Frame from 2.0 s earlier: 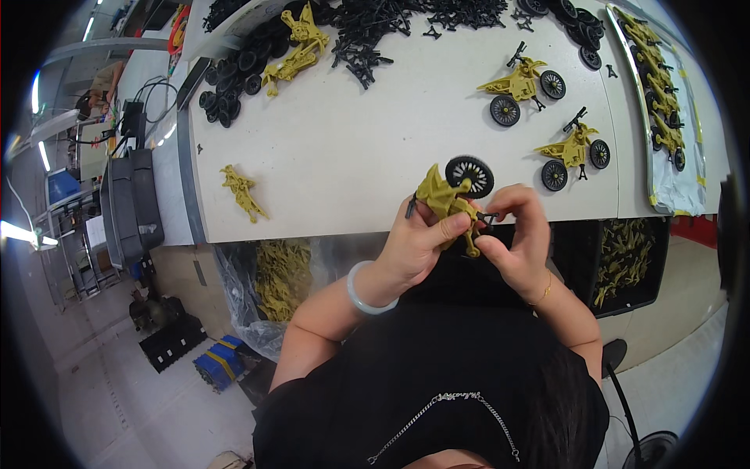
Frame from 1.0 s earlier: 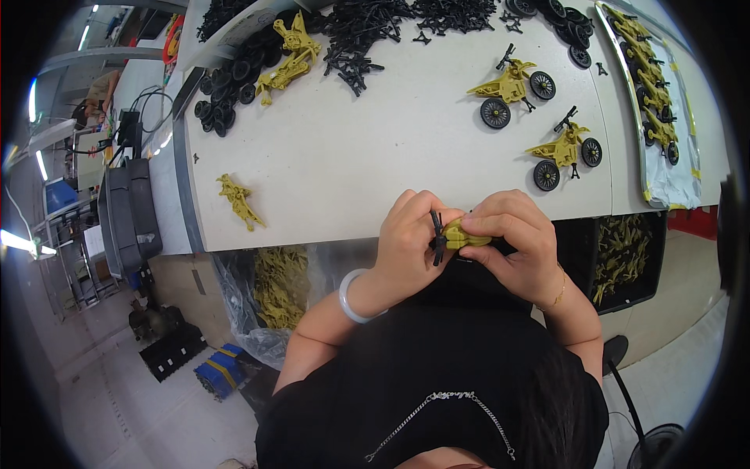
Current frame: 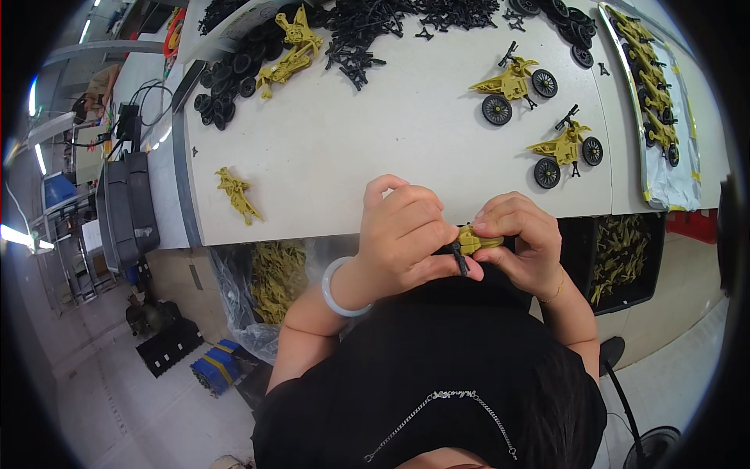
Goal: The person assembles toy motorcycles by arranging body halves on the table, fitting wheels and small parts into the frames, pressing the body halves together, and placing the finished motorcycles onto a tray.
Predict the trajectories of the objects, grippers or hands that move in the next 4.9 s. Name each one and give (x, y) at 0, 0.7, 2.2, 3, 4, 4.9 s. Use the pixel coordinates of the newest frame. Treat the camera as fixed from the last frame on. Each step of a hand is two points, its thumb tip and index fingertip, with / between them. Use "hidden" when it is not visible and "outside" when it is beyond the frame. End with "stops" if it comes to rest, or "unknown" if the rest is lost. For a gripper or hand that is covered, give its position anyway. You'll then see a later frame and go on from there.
yellow toy motorcycle: (471, 239) (472, 237) (676, 162) (669, 146) (664, 139) (664, 139)
yellow toy motorcycle: (511, 84) (511, 84) (511, 84) (511, 84) (511, 84) (439, 166)
yellow motorcycle body half: (241, 200) (241, 200) (241, 200) (241, 200) (235, 191) (342, 177)
left hand: (473, 277)/(452, 234) (451, 251)/(447, 229) (443, 224)/(447, 202) (455, 232)/(458, 212) (252, 193)/(232, 185) (350, 195)/(335, 178)
right hand: (469, 261)/(480, 232) (472, 265)/(476, 231) (687, 161)/(681, 156) (677, 144)/(672, 137) (657, 146)/(656, 135) (467, 137)/(467, 135)

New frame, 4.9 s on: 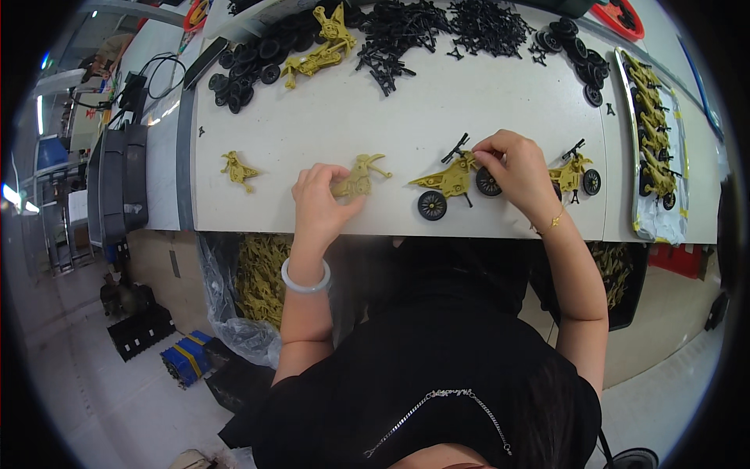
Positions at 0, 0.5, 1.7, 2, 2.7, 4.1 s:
yellow toy motorcycle: (452, 179) (455, 193) (451, 187) (453, 187) (444, 208) (452, 215)
yellow motorcycle body half: (359, 177) (460, 184) (459, 182) (461, 181) (452, 207) (461, 213)
left hand: (360, 197)/(347, 177) (448, 215)/(442, 186) (443, 210)/(443, 179) (446, 209)/(447, 182) (445, 224)/(441, 188) (452, 218)/(457, 212)
right hand: (481, 156)/(480, 154) (485, 223)/(488, 217) (458, 219)/(464, 216) (458, 218)/(464, 217) (458, 234)/(466, 228) (467, 238)/(474, 228)

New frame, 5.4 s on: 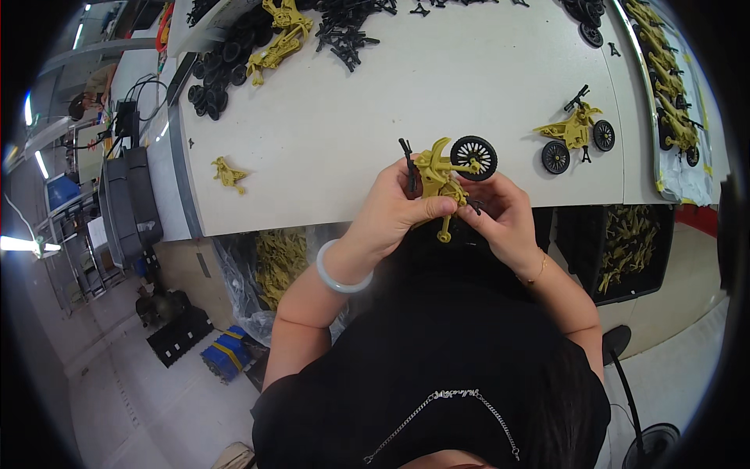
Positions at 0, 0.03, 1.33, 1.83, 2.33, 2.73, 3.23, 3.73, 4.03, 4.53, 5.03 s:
yellow toy motorcycle: (439, 181) (440, 180) (466, 170) (468, 175) (459, 182) (455, 183) (446, 185) (471, 194) (501, 205) (682, 163) (683, 161)
yellow motorcycle body half: (438, 181) (439, 180) (462, 173) (463, 178) (456, 183) (453, 185) (445, 187) hidden hidden hidden hidden
left hand: (455, 203)/(449, 165) (455, 203)/(450, 165) (453, 205)/(442, 168) (449, 207)/(445, 180) (441, 198)/(439, 153) (450, 201)/(455, 162) (460, 205)/(462, 179) (461, 213)/(452, 182) (453, 214)/(459, 190) (466, 219)/(472, 194) (457, 202)/(456, 183)
right hand: (458, 209)/(464, 183) (458, 208)/(461, 183) (464, 197)/(460, 175) (466, 200)/(465, 179) (466, 211)/(462, 188) (469, 216)/(482, 204) (468, 227)/(485, 208) (496, 206)/(502, 181) (515, 219)/(523, 195) (698, 171)/(692, 165) (637, 132)/(639, 118)

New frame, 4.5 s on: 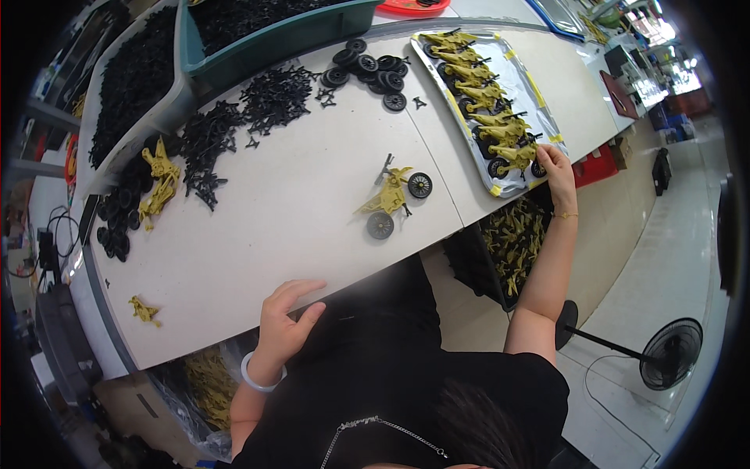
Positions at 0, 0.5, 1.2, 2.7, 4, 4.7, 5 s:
yellow toy motorcycle: (390, 197) (390, 197) (339, 226) (306, 265) (302, 274) (303, 271) (303, 268)
yellow motorcycle body half: (144, 311) (144, 311) (176, 277) (309, 256) (303, 273) stops
left hand: (324, 307)/(321, 286) (315, 296)/(309, 281) (184, 296)/(175, 287) (314, 274)/(299, 250) (313, 296)/(307, 278) (313, 292)/(310, 275) (314, 290)/(313, 273)
right hand: (539, 150)/(532, 148) (455, 163)/(455, 150) (366, 202)/(367, 199) (335, 273)/(339, 274) (331, 291)/(337, 293) (330, 289)/(335, 290) (330, 288)/(332, 287)

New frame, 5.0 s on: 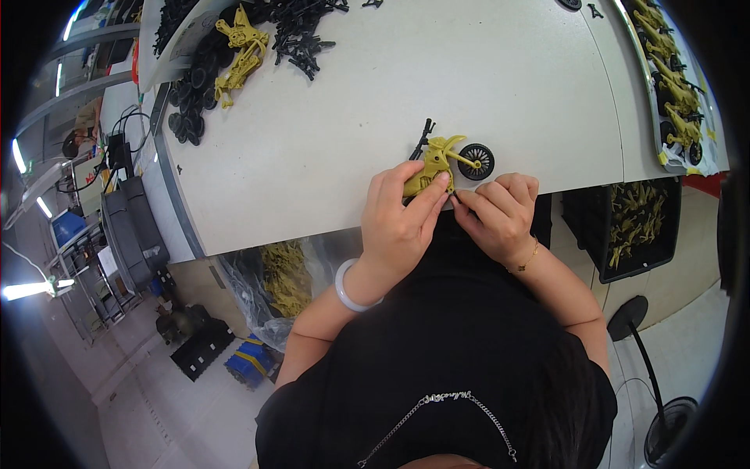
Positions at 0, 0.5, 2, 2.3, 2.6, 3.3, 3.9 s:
yellow toy motorcycle: (436, 168) (435, 166) (422, 199) (419, 206) (440, 214) (491, 211) hidden
yellow motorcycle body half: (435, 166) (434, 165) (421, 199) (418, 206) (439, 214) hidden hidden
left hand: (439, 196)/(445, 176) (437, 197)/(442, 177) (436, 223)/(438, 180) (433, 225)/(437, 196) (456, 237)/(443, 200) (452, 228)/(453, 198) (417, 179)/(409, 153)
right hand: (458, 198)/(463, 199) (457, 199)/(463, 198) (471, 238)/(461, 217) (468, 246)/(455, 227) (458, 228)/(479, 179) (524, 223)/(531, 200) unknown

